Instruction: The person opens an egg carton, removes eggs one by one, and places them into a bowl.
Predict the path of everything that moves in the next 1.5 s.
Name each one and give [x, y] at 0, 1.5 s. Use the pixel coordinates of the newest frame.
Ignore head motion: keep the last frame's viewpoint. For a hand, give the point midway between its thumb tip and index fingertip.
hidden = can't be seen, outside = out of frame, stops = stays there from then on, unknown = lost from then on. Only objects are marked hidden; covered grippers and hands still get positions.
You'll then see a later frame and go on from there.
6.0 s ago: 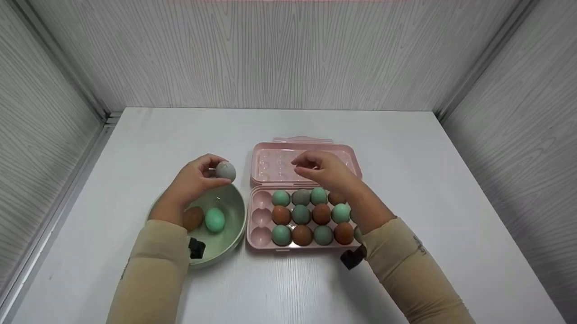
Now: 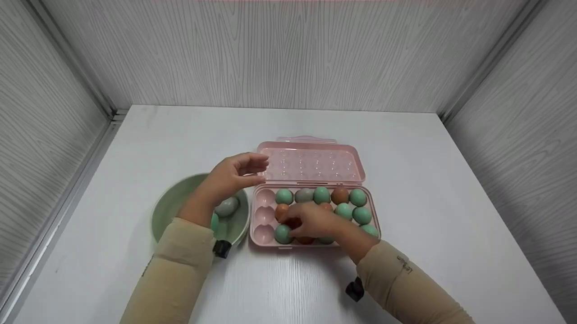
green egg: [283, 234] [292, 188]
right hand: [280, 226] [286, 185]

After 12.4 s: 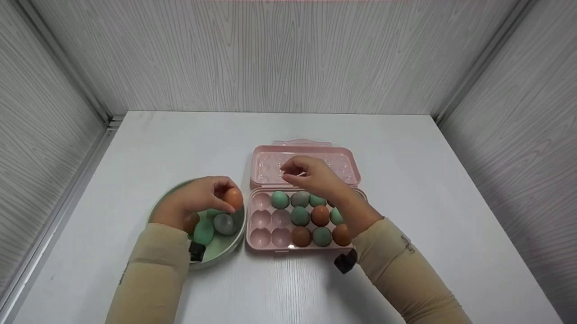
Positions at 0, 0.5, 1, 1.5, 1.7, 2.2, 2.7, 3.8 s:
brown egg: [233, 199] [228, 213] [225, 227] [227, 208] [229, 206] [227, 214] [227, 212] [218, 212]
left hand: [234, 199] [226, 213] [224, 227] [226, 207] [227, 204] [226, 211] [224, 212] [230, 184]

